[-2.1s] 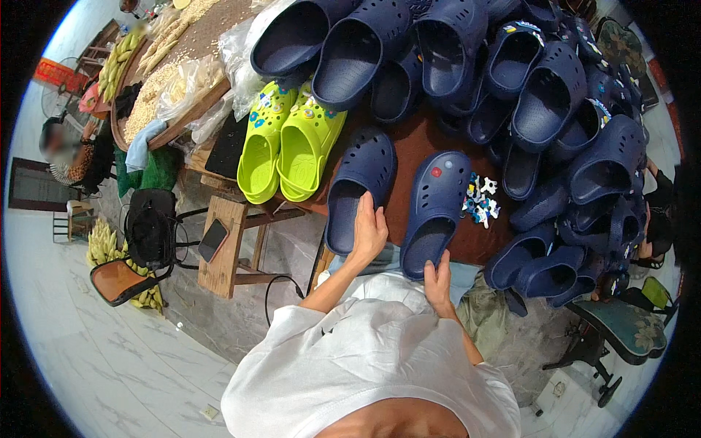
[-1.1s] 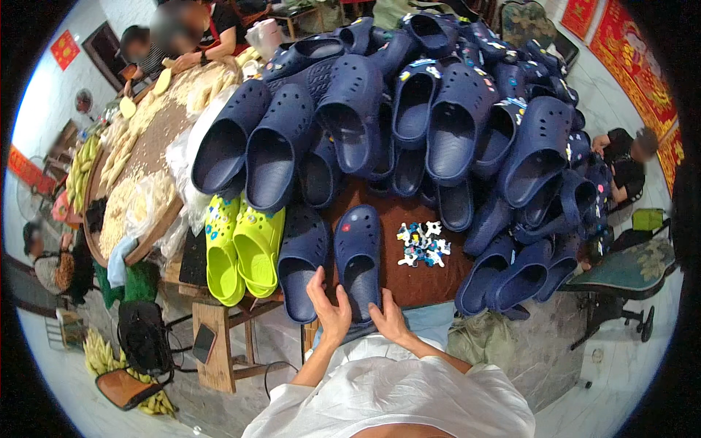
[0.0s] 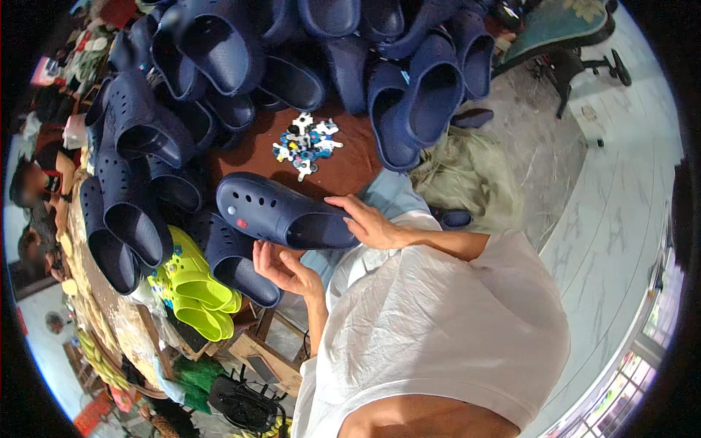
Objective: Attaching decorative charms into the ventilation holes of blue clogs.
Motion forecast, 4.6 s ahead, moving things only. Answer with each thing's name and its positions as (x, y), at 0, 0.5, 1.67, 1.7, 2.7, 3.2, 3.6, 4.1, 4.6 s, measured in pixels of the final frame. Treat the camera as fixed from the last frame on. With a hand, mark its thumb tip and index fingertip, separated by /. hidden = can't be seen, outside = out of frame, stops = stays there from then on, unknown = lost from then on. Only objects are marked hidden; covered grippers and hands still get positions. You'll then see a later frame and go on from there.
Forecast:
navy clog with red round charm: (285, 212) (380, 228) (294, 220) (291, 220) (280, 225) (248, 262) (262, 258) (266, 222) (266, 219)
left hand: (282, 252)/(262, 243) (294, 242)/(277, 228) (242, 193)/(241, 191) (242, 190)/(240, 190) (277, 236)/(260, 218) (237, 279)/(219, 276) (253, 269)/(240, 262) (264, 240)/(257, 216) (269, 236)/(258, 212)
right hand: (347, 221)/(329, 198) (422, 202)/(409, 186) (444, 106)/(452, 97) (444, 107)/(452, 97) (397, 161)/(395, 149) (281, 202)/(264, 193) (285, 212)/(267, 202) (328, 159)/(323, 129) (321, 159)/(314, 137)

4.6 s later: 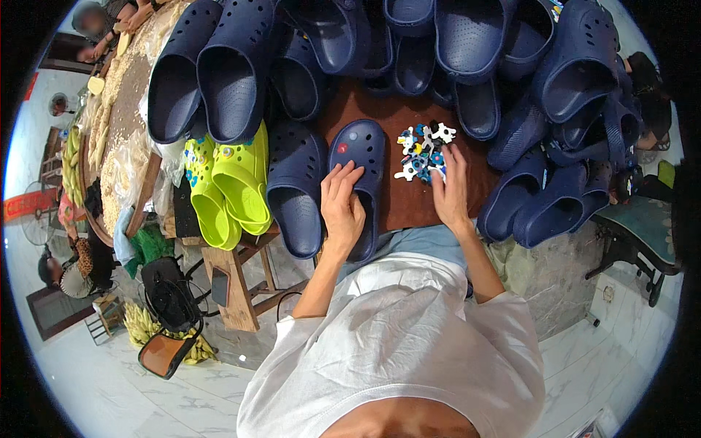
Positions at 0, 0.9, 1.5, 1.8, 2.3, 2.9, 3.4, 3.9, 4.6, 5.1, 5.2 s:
white cartoon charm: hidden (439, 177) (441, 169) (383, 169) (380, 170) (382, 161) (380, 163) (375, 162) (376, 161) (376, 165) (379, 167)
left hand: (347, 196)/(359, 170) (369, 186)/(372, 179) (371, 183)/(373, 181) (369, 181)/(373, 176) (381, 178)/(378, 171) (382, 176)/(379, 168) (386, 186)/(377, 172) (385, 184)/(378, 170) (353, 171)/(361, 157) (362, 181)/(361, 155) (364, 182)/(363, 156)
right hand: (437, 170)/(447, 149) (443, 185)/(444, 171) (447, 180)/(446, 163) (390, 179)/(388, 161) (389, 178)/(384, 164) (388, 161)/(384, 156) (384, 158)/(386, 156) (380, 160)/(380, 156) (360, 139)/(360, 132) (349, 152)/(347, 141) (349, 153)/(347, 144)

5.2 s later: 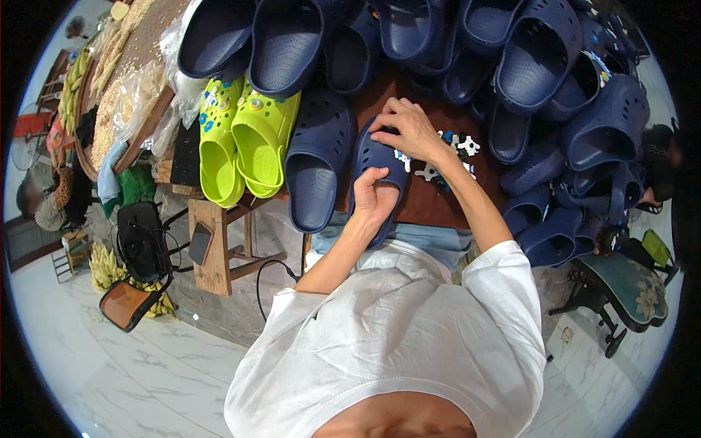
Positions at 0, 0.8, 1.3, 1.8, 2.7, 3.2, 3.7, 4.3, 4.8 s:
navy clog with red round charm: (379, 168) (383, 175) (380, 170) (378, 171) (375, 177) (380, 183) (381, 178) (389, 169) (381, 171)
left hand: (386, 171)/(388, 145) (388, 181)/(391, 151) (386, 178)/(391, 149) (389, 176)/(393, 150) (363, 168)/(378, 159) (370, 166)/(381, 160) (374, 160)/(378, 156) (368, 159)/(374, 158) (399, 176)/(396, 169)
right hand: (376, 139)/(376, 130) (376, 141)/(386, 137) (372, 137)/(392, 135) (388, 127)/(389, 128) (385, 152)/(385, 145) (381, 168)/(379, 160) (392, 160)/(380, 159) (421, 178)/(418, 163) (433, 107)/(447, 90)

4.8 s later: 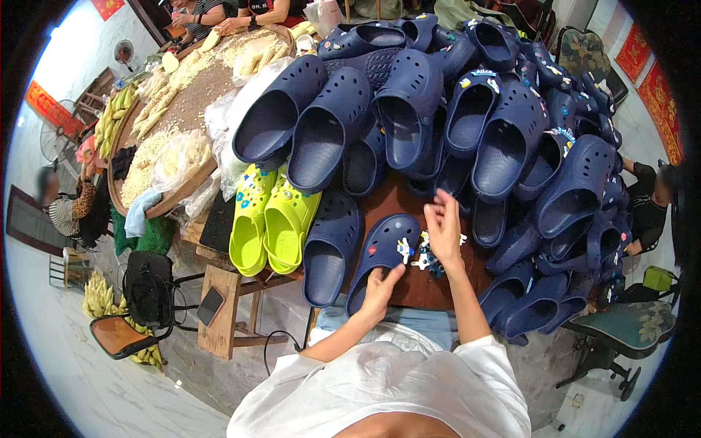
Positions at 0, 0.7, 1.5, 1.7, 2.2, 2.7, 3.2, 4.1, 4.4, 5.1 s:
navy clog with red round charm: (382, 257) (374, 258) (411, 110) (413, 105) (413, 138) (413, 138) hidden hidden hidden hidden
navy clog with heel strap: (409, 109) (417, 126) (445, 261) (432, 271) (401, 267) (388, 258) stops
white cartoon charm: (405, 250) (394, 245) (414, 72) (421, 62) hidden hidden hidden hidden hidden hidden
white, blue and yellow cartoon charm: hidden hidden hidden hidden hidden hidden (449, 260) (414, 254) (407, 255) (405, 256)
left hand: (398, 264)/(396, 259) (389, 264)/(389, 256) (407, 83)/(410, 82) (416, 75)/(415, 68) (411, 184)/(411, 161) (398, 282)/(395, 258) (390, 294)/(396, 282) (399, 267)/(398, 261) stops
right hand: (426, 207)/(437, 191) (436, 172)/(445, 174) (444, 335)/(459, 316) (439, 334)/(444, 320) (407, 321)/(411, 312) (385, 323)/(397, 315) (450, 271)/(457, 257) (421, 256)/(418, 252) (413, 254)/(411, 251) (409, 255)/(411, 255)

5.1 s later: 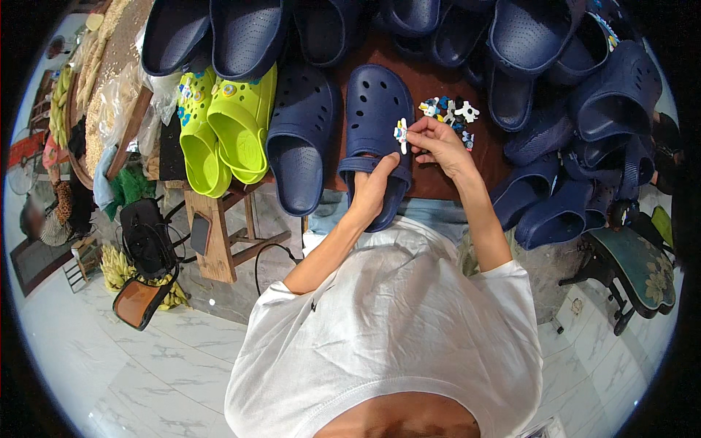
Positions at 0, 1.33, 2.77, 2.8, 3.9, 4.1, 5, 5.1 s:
white, blue and yellow cartoon charm: (401, 135) (391, 151) hidden hidden hidden hidden hidden hidden
white figure charm: hidden hidden (392, 106) (392, 105) (421, 110) stops
left hand: (396, 156)/(393, 148) (382, 168)/(380, 155) unknown
right hand: (406, 133)/(408, 133) (400, 157)/(400, 150) (399, 109)/(399, 99) (400, 108)/(400, 98) (415, 109)/(421, 104) (428, 107)/(426, 102) (440, 143)/(444, 132) (440, 142)/(444, 130)

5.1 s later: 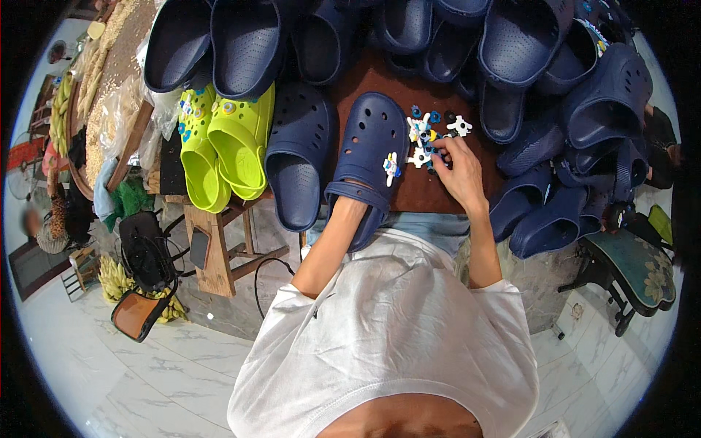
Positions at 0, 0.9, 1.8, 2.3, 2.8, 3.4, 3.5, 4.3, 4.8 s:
small round pink and teal charm: hidden hidden (433, 156) (404, 131) (396, 135) (395, 123) (390, 118) (386, 116) (383, 117)
right hand: (434, 157)/(438, 145) (418, 137)/(421, 117) (434, 160)/(440, 147) (408, 132)/(407, 125) (397, 135)/(395, 129) (395, 122)/(395, 119) (392, 117)/(391, 114) (387, 117)/(391, 115) (464, 148)/(462, 138)

